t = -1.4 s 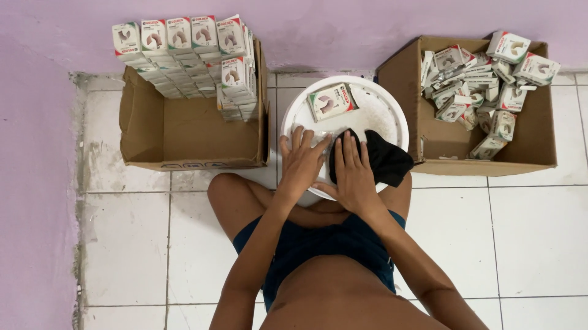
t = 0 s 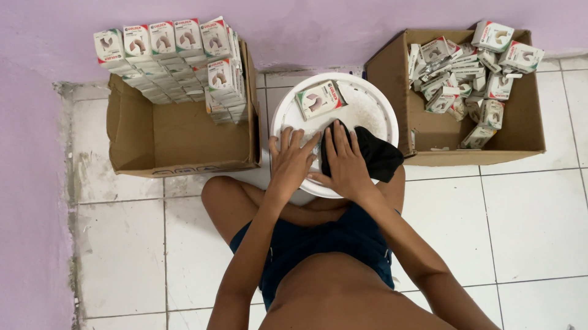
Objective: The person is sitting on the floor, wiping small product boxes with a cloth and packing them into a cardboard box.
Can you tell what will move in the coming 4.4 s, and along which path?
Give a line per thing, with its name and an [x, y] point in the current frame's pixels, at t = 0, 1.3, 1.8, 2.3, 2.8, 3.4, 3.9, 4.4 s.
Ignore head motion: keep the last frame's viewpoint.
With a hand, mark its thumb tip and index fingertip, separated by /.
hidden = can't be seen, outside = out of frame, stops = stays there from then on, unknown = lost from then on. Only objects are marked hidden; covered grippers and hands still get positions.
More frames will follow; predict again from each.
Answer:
black cloth: [369, 154] [358, 156] [357, 158] [359, 157] [360, 157] [374, 151] [365, 148] [377, 151]
left hand: [313, 155]/[318, 134] [304, 152]/[303, 141] [297, 158]/[301, 125] [296, 161]/[296, 120] [296, 160]/[299, 121] [299, 159]/[316, 132] [297, 160]/[305, 118] [298, 161]/[303, 118]
right hand: [303, 177]/[326, 129] [287, 192]/[305, 138] [286, 199]/[299, 141] [287, 190]/[295, 145] [294, 196]/[300, 147] [308, 165]/[330, 122] [309, 155]/[305, 136] [337, 149]/[340, 127]

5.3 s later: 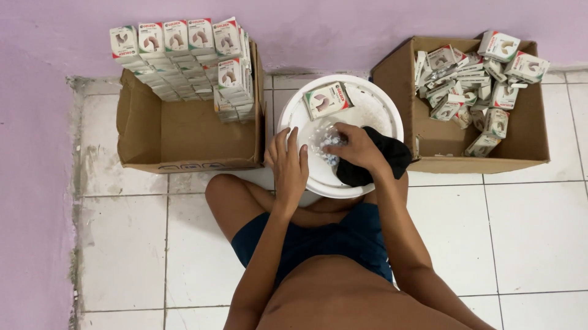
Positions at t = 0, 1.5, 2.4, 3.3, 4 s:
clear plastic bag of cable clips: [325, 141] [365, 119] [372, 112] [380, 111] [363, 111]
small white cable clip box: [328, 101] [333, 118] [337, 120] [356, 127] [356, 127]
left hand: [304, 146]/[298, 128] [330, 140]/[327, 99] [331, 142]/[334, 103] [341, 117]/[340, 109] [338, 97]/[340, 83]
right hand: [325, 150]/[327, 138] [369, 127]/[376, 108] [376, 116]/[383, 112] [384, 115]/[394, 111] [371, 114]/[383, 108]

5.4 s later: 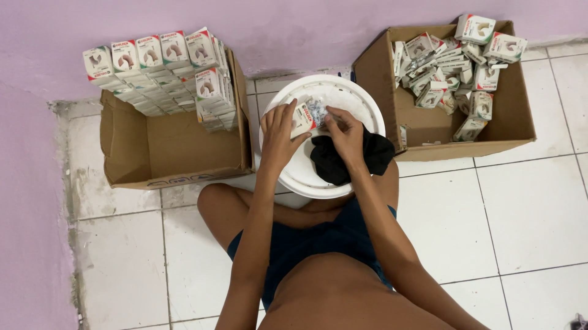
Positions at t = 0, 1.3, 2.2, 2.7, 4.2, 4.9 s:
small white cable clip box: [299, 121] [296, 124] [298, 128] [295, 132] [299, 139] [298, 139]
left hand: [310, 135]/[296, 101] [311, 134]/[292, 104] [312, 142]/[299, 112] [314, 140]/[300, 114] [321, 143]/[305, 120] [319, 144]/[303, 124]
right hand: [324, 118]/[324, 108] [328, 126]/[321, 110] [316, 125]/[312, 114] [320, 125]/[309, 120] [321, 123]/[316, 116] [320, 124]/[314, 121]

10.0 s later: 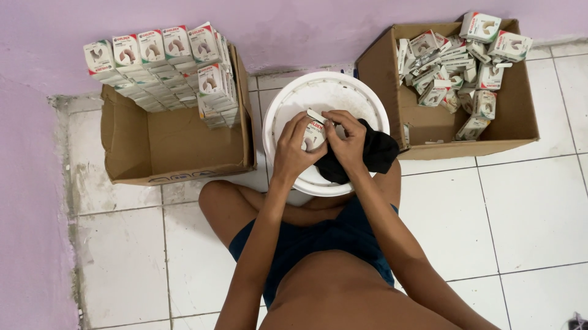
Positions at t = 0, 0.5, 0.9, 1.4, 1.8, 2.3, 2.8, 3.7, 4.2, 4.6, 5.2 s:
small white cable clip box: [313, 133] [313, 143] [316, 145] [314, 150] [313, 152] [311, 156] [316, 159] [324, 161] [326, 159] [327, 152] [323, 146]
left hand: [324, 138]/[313, 118] [328, 154]/[318, 130] [329, 165]/[330, 120] [326, 167]/[333, 135] [324, 169]/[331, 130] [323, 172]/[326, 135] [334, 171]/[332, 134] [337, 173]/[332, 130] [339, 167]/[337, 130] [340, 163]/[331, 121] [318, 176]/[317, 123]
right hand: [327, 120]/[322, 112] [328, 135]/[324, 129] [333, 160]/[336, 128] [333, 163]/[336, 139] [331, 163]/[331, 145] [324, 169]/[322, 148] [331, 178]/[335, 141] [339, 168]/[333, 143] [342, 165]/[332, 147] [336, 143]/[333, 133] [325, 170]/[328, 142]

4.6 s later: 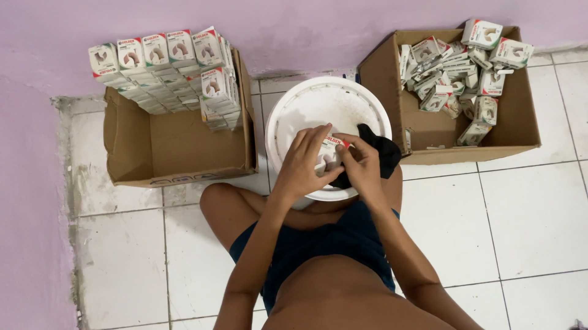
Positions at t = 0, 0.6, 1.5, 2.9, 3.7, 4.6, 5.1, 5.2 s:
small white cable clip box: [329, 156] [325, 149] [215, 129] [200, 96] [180, 89] hidden hidden hidden
small white cable clip box: hidden hidden hidden hidden hidden [441, 121] [404, 141] [399, 143]
left hand: [342, 166]/[333, 125] [319, 179]/[319, 126] [229, 156]/[216, 118] [201, 116]/[190, 85] [209, 148]/[188, 101] [466, 139]/[471, 128] [384, 147]/[398, 136] [385, 152]/[396, 139]
right hand: [337, 147]/[334, 137] [326, 173]/[329, 145] [240, 152]/[229, 129] [230, 137]/[211, 117] [217, 161]/[204, 140] [470, 149]/[481, 123] [400, 152]/[406, 145] [390, 157]/[398, 147]

